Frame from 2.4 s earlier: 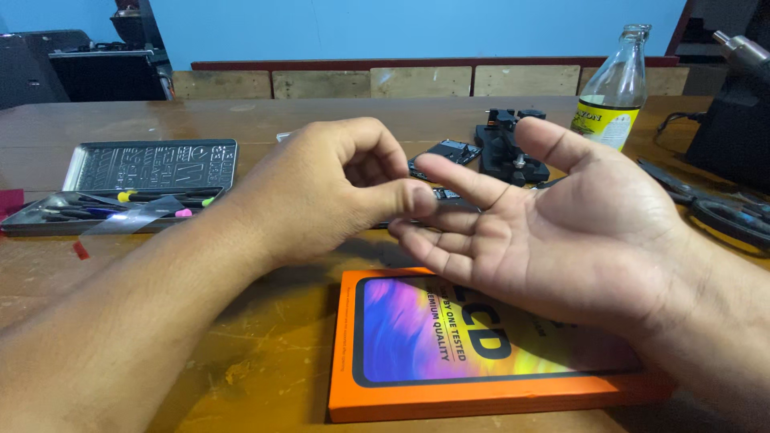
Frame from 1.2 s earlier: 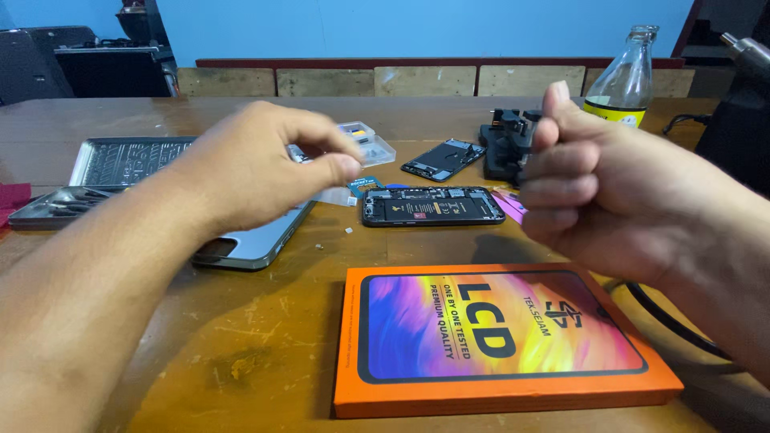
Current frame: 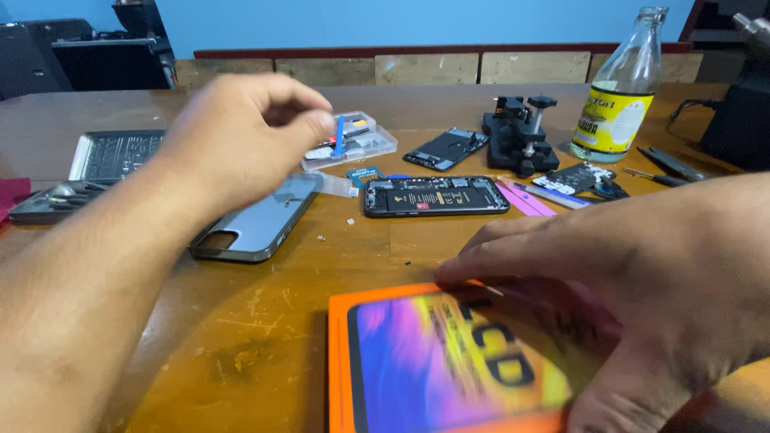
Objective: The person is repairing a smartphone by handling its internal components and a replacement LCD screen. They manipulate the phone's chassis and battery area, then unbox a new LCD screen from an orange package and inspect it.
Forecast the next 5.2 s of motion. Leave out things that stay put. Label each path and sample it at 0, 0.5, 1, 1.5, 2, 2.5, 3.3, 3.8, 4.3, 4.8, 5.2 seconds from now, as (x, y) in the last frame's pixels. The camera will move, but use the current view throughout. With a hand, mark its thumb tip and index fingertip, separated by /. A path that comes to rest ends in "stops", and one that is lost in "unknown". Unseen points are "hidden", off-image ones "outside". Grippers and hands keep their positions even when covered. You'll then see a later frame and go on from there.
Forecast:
orange LCD box cover with colorful print: (481, 361) (476, 417) (502, 381) (502, 381) (502, 381) (482, 333) (608, 184) (613, 211) (596, 173) (570, 159) (559, 170)
plain orange box tray with white lining: hidden hidden hidden hidden hidden hidden (546, 165) (543, 180) (537, 153) (510, 152) (505, 149)
left hand: (328, 125)/(323, 120) (317, 106)/(309, 105) (334, 118)/(328, 123) (340, 126)/(338, 131) (346, 131)/(344, 134) (365, 140)/(361, 144) (578, 171)/(476, 115) (589, 262)/(536, 109) (538, 217)/(539, 69) (514, 229)/(502, 46) (492, 227)/(483, 50)
right hand: outside/(457, 280) (383, 309)/(383, 271) (395, 368)/(363, 285) (448, 318)/(424, 282) (431, 324)/(398, 267) (498, 415)/(415, 284) (557, 60)/(478, 105) (551, 80)/(482, 112) (550, 61)/(462, 107) (552, 44)/(452, 99) (519, 68)/(443, 113)

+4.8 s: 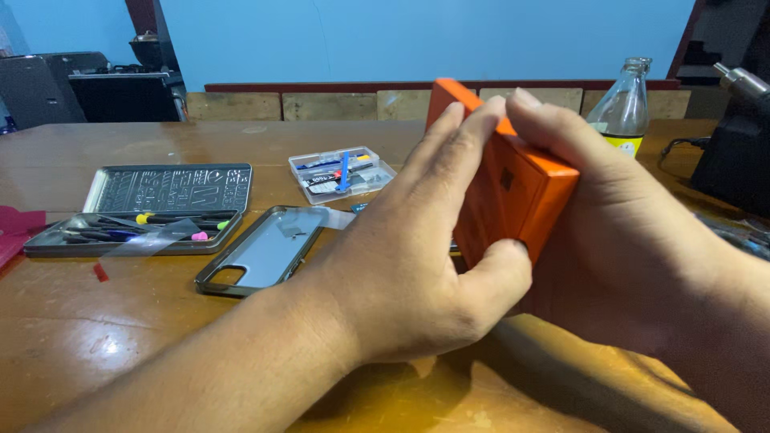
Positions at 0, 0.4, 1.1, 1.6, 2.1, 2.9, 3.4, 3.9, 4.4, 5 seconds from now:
orange LCD box cover with colorful print: (547, 192) (539, 202) (539, 205) (540, 206) (494, 226) (484, 233) (462, 246) (462, 252) (469, 257) (466, 261)
plain orange box tray with white lining: (496, 186) (492, 187) (478, 174) (472, 189) (422, 137) (386, 137) (334, 146) hidden hidden (223, 107)
black replacement LCD screen: hidden hidden hidden hidden (470, 204) (474, 187) (430, 208) (434, 222) (444, 221) (436, 228)
left hand: (501, 254)/(486, 98) (482, 252)/(470, 101) (495, 235)/(481, 113) (536, 203)/(490, 121) (468, 112)/(468, 95) (310, 104)/(291, 67) (240, 100)/(260, 88) (373, 100)/(401, 55) (346, 95)/(396, 50) (138, 80)/(143, 31)
right hand: (526, 101)/(444, 141) (500, 117)/(437, 152) (509, 111)/(440, 141) (523, 129)/(446, 152) (527, 176)/(431, 183) (500, 183)/(477, 182) (467, 213)/(451, 206) (471, 187)/(435, 201) (472, 200)/(439, 206) (469, 208)/(441, 218)

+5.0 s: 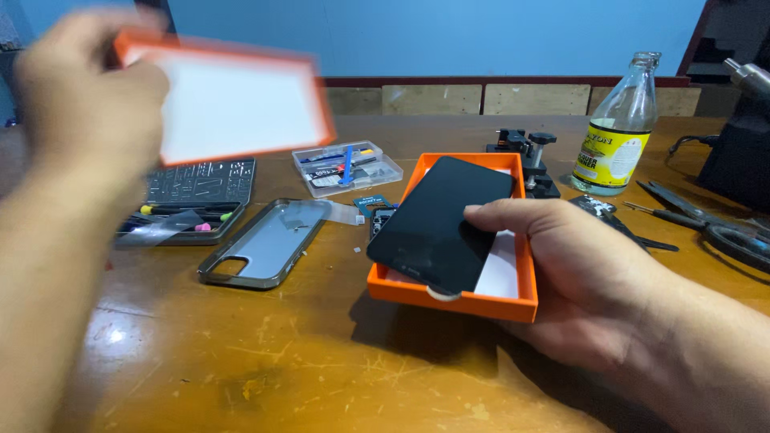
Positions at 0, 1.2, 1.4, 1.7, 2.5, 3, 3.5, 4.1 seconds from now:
orange LCD box cover with colorful print: (469, 259) (493, 210) (475, 199) (449, 179) (283, 368) (384, 299) (434, 317) (477, 350)
plain orange box tray with white lining: (229, 102) (200, 239) stops
black replacement LCD screen: (440, 225) (453, 170) (460, 226) (427, 218) (203, 73) (257, 97) (367, 173) (438, 270)
left hand: (144, 74)/(149, 25) (479, 142)/(504, 219) (430, 121)/(504, 164) (369, 129)/(485, 156) outside/(180, 32) (166, 5)/(273, 45) (318, 91)/(421, 140) (417, 155)/(467, 250)
right hand: (474, 205)/(445, 215) (489, 136)/(427, 184) (472, 155)/(430, 177) (448, 182)/(442, 177) (410, 310)/(349, 312) (479, 339)/(423, 290) (483, 388)/(471, 305) (528, 184)/(492, 196)

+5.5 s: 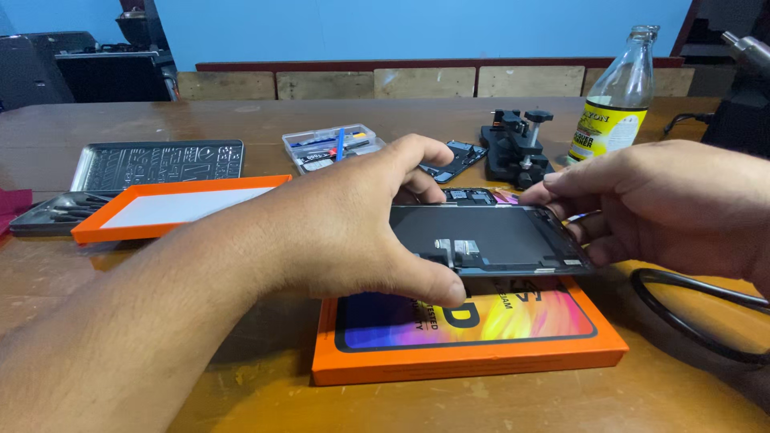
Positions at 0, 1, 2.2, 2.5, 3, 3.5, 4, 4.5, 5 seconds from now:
black replacement LCD screen: (475, 238) (472, 242) (471, 271) (471, 273) (471, 274) (474, 279) (472, 281) (471, 285) (466, 287)
left hand: (451, 304)/(442, 159) (442, 316)/(448, 156) (439, 347)/(444, 193) (441, 351)/(444, 197) (439, 352)/(442, 202) (437, 339)/(440, 205) (383, 249)/(388, 206) (371, 253)/(383, 219) (342, 376)/(365, 232)
right hand: (561, 182)/(542, 208) (552, 185)/(535, 201) (548, 231)/(543, 234) (545, 236)/(542, 238) (538, 244)/(535, 242) (537, 238)/(537, 238) (540, 240)/(534, 236) (539, 241)/(532, 236) (536, 241)/(528, 237)

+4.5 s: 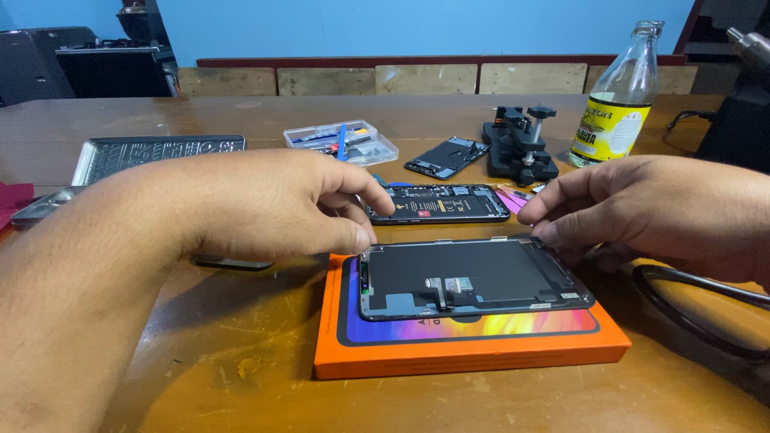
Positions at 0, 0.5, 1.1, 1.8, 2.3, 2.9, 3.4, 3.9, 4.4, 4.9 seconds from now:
orange LCD box cover with colorful print: (469, 327) (469, 327) (478, 311) (479, 307) (484, 276) stops
black replacement LCD screen: (472, 278) (466, 280) (477, 266) (480, 264) (480, 264) (480, 263) (480, 261) (485, 243) (472, 163) (456, 148)
left hand: (372, 246)/(384, 212) (342, 367)/(365, 225) (381, 360)/(391, 235) (383, 347)/(393, 233) (398, 337)/(390, 229) (396, 316)/(381, 228) (400, 311)/(382, 225) (401, 252)/(398, 199) (382, 157)/(385, 142) (377, 123)/(378, 103)
right hand: (540, 234)/(533, 230) (537, 235)/(528, 231) (540, 226)/(540, 230) (535, 217)/(546, 240) (534, 218)/(544, 238) (533, 258)/(520, 242) (549, 253)/(544, 233) (553, 229)/(553, 225) (552, 178)/(564, 163) (527, 217)/(512, 148)

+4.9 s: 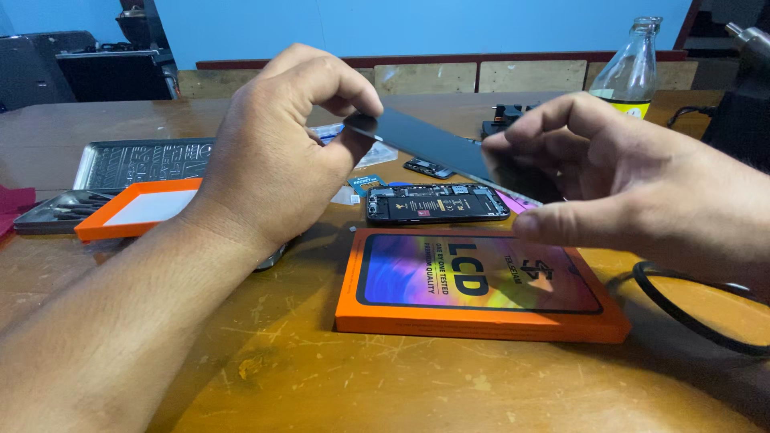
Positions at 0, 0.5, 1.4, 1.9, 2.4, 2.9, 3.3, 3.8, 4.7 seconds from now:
black replacement LCD screen: (451, 153) (450, 138) (542, 98) (457, 181) (441, 191) (440, 195) stops
left hand: (372, 127)/(373, 107) (371, 126)/(353, 74) (379, 199)/(353, 132) (370, 197)/(347, 133) (364, 181)/(348, 124) (370, 184)/(346, 125) (391, 213)/(373, 158) (391, 218)/(375, 169) (407, 215)/(392, 165)
right hand: (523, 221)/(507, 152) (509, 225)/(509, 118) (577, 125)/(570, 123) (512, 223)/(501, 159) (489, 216)/(469, 159) (488, 225)/(458, 174) (489, 229)/(459, 169) (536, 185)/(492, 141) (459, 228)/(446, 175)

